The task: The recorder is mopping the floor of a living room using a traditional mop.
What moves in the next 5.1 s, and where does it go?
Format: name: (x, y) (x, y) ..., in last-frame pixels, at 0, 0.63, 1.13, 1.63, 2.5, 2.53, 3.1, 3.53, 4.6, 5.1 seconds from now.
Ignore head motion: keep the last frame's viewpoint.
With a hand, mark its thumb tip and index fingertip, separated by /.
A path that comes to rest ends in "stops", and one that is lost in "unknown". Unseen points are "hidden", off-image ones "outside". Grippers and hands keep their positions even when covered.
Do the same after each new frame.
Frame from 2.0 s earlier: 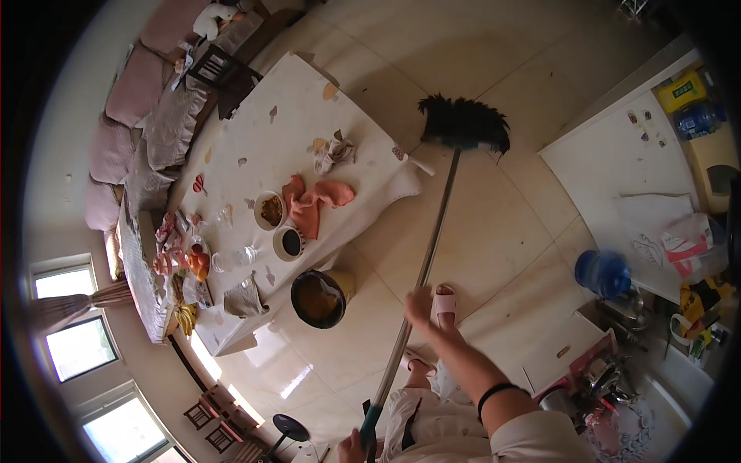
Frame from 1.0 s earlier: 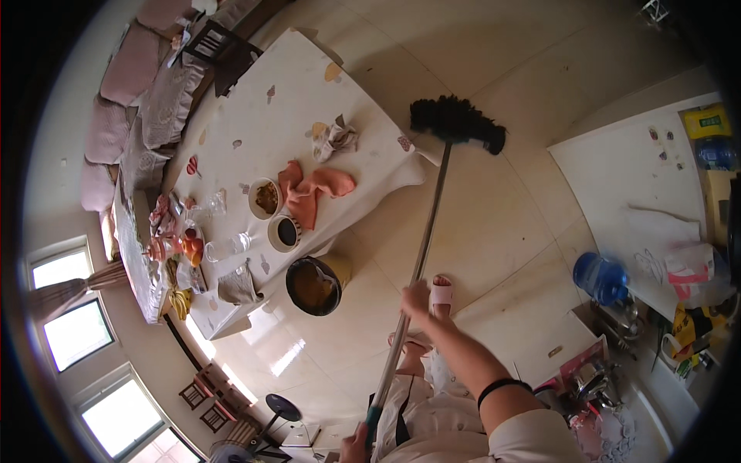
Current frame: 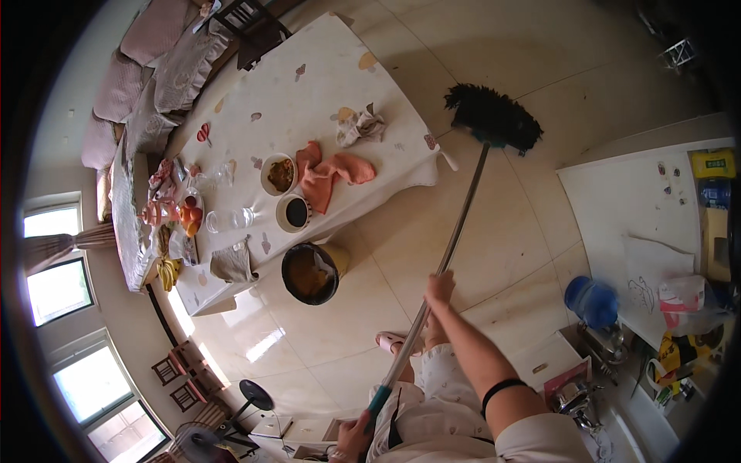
black string mop with metal handle: (462, 215) (493, 209) (441, 362) (375, 414) (458, 409) (466, 410) (533, 318) (511, 285) (517, 399) (540, 395)
left hand: (366, 414)/(370, 431) (438, 371)/(442, 381) (413, 400)/(417, 398) (326, 444)/(333, 439) (431, 441)/(425, 440) (440, 441)/(434, 441) (521, 341)/(517, 347) (483, 305)/(481, 315) (481, 436)/(470, 438) (529, 377)/(522, 379)
right hand: (434, 274)/(441, 276) (473, 227)/(473, 237) (393, 451)/(399, 449) outside outside outside (501, 435)/(504, 427) (450, 397)/(456, 392) outside outside

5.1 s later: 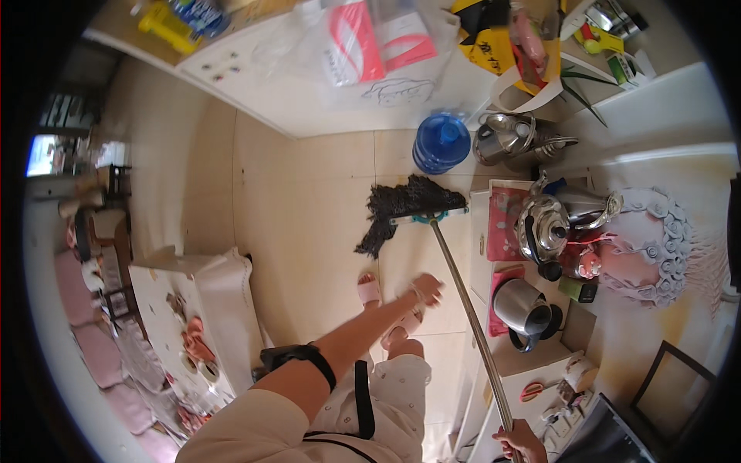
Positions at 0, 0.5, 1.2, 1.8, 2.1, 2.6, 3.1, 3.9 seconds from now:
black string mop with metal handle: (461, 287) (447, 271) (457, 222) (353, 200) (411, 213) (399, 176) (392, 206) (277, 194)
left hand: (443, 280)/(443, 288) (446, 301)/(440, 314) (500, 248)/(501, 254) (393, 227)/(393, 230) (455, 254)/(449, 254) (439, 201)/(437, 207) (456, 252)/(443, 253) (332, 207)/(333, 210)
right hand: (497, 436)/(502, 436) (488, 425)/(493, 425) (601, 335)/(605, 334) (492, 317)/(501, 306) (533, 379)/(540, 366) (536, 289)/(543, 280) (537, 350)/(539, 329) (371, 279)/(381, 274)

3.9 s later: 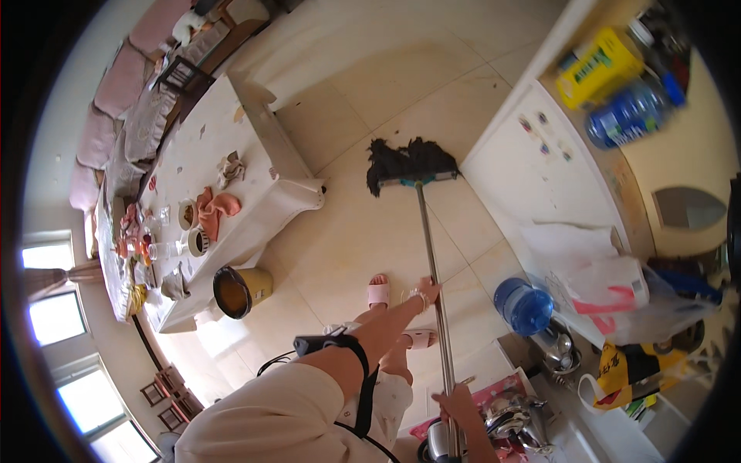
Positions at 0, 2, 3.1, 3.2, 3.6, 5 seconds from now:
black string mop with metal handle: (428, 241) (360, 137) (376, 161) (351, 219) (325, 231) (275, 125)
left hand: (440, 285)/(436, 285) (135, 316)/(150, 342) (268, 384)/(285, 393) (278, 453)/outside (359, 462)/(369, 461) (317, 296)/(323, 315)
right hand: (435, 395)/(443, 399) (288, 210)/(290, 213) (371, 236)/(373, 243) (352, 314)/(353, 316) (360, 321)/(361, 327) (304, 174)/(306, 177)

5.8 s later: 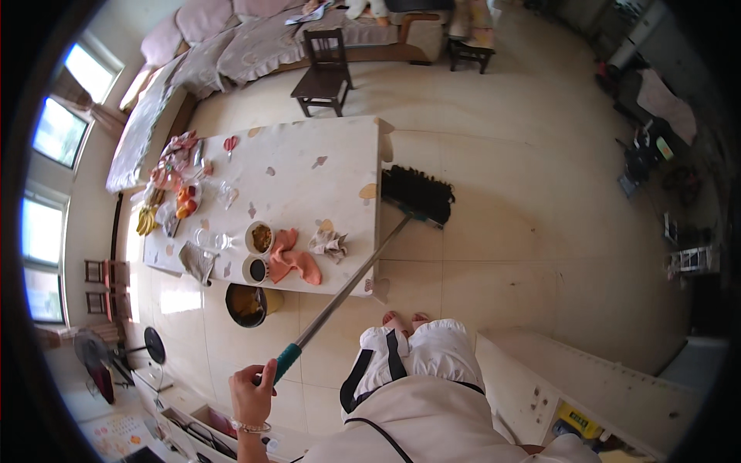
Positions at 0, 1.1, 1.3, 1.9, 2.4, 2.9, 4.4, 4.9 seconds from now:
black string mop with metal handle: (368, 265) (386, 289) (386, 289) (381, 300) (419, 286) (434, 294) (460, 303) (461, 300)
left hand: (274, 361)/(271, 375) (296, 373)/(281, 370) (301, 381)/(290, 374) (312, 389)/(301, 383) (305, 376)/(297, 371) (308, 367)/(296, 373) (347, 363)/(322, 370) (353, 356)/(327, 365)
right hand: (462, 417)/(459, 422) (442, 419)/(436, 420) (445, 421)/(440, 421) (465, 419)/(459, 417) (454, 405)/(450, 407) (462, 417)/(446, 416) (463, 443)/(457, 429) (474, 448)/(471, 448)

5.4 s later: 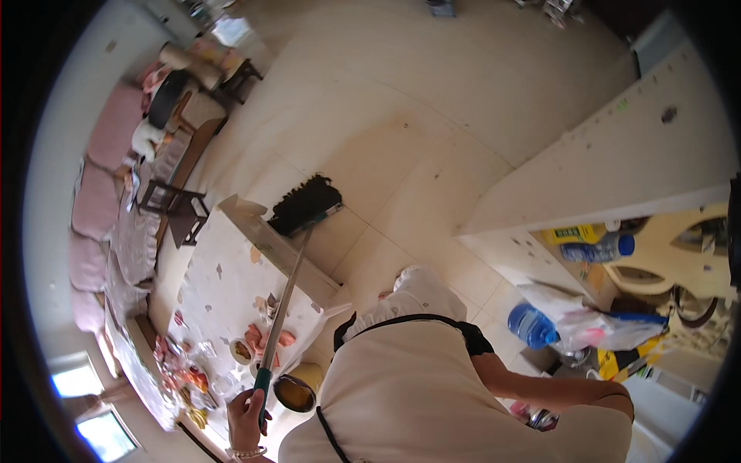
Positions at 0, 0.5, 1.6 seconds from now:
black string mop with metal handle: (291, 281) (258, 308) (267, 226)
left hand: (258, 391)/(264, 403) (278, 406)/(276, 408) (179, 374)/(180, 385)
right hand: (463, 380)/(473, 377) (480, 368)/(482, 365) (271, 281)/(274, 279)

